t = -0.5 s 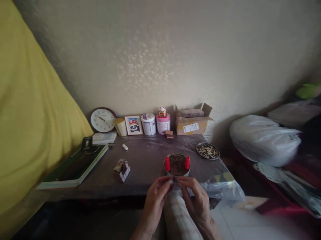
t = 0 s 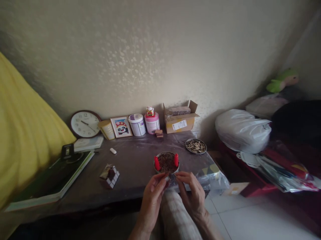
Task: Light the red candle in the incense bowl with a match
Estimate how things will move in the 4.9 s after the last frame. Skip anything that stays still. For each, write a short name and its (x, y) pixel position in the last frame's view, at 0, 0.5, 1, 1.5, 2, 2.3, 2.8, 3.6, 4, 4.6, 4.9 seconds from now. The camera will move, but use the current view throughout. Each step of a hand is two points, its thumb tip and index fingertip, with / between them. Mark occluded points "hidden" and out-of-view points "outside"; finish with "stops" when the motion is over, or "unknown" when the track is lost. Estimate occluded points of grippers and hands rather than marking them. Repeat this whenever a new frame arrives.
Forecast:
small matchbox: (169, 178) (169, 180) (169, 181) (170, 182) (174, 179) (173, 181) (174, 179) (161, 190) (155, 192) (151, 193) (151, 193)
wooden matchstick: hidden hidden hidden hidden hidden (187, 173) (178, 176) (202, 161) (195, 160) (186, 157) (183, 156)
left hand: (164, 179)/(167, 174) (164, 184)/(165, 176) (165, 184)/(166, 176) (165, 182)/(168, 177) (170, 180)/(172, 176) (170, 180)/(172, 175) (171, 179)/(172, 175) (156, 191)/(157, 187) (151, 194)/(153, 190) (147, 195)/(149, 191) (145, 194)/(148, 190)
right hand: (179, 181)/(176, 180) (176, 186)/(172, 184) (176, 186)/(172, 185) (178, 183)/(174, 183) (191, 171)/(187, 171) (191, 177)/(190, 178) (184, 185)/(179, 185) (206, 163)/(204, 165) (199, 161)/(198, 163) (191, 158)/(191, 159) (187, 157)/(188, 158)

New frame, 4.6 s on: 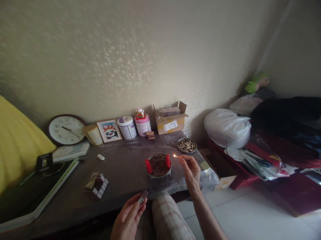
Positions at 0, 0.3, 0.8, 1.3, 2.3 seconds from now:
wooden matchstick: (177, 157) (174, 156) (172, 156) stops
right hand: (181, 158)/(181, 158) (178, 157)/(179, 158) (175, 156)/(176, 158) stops

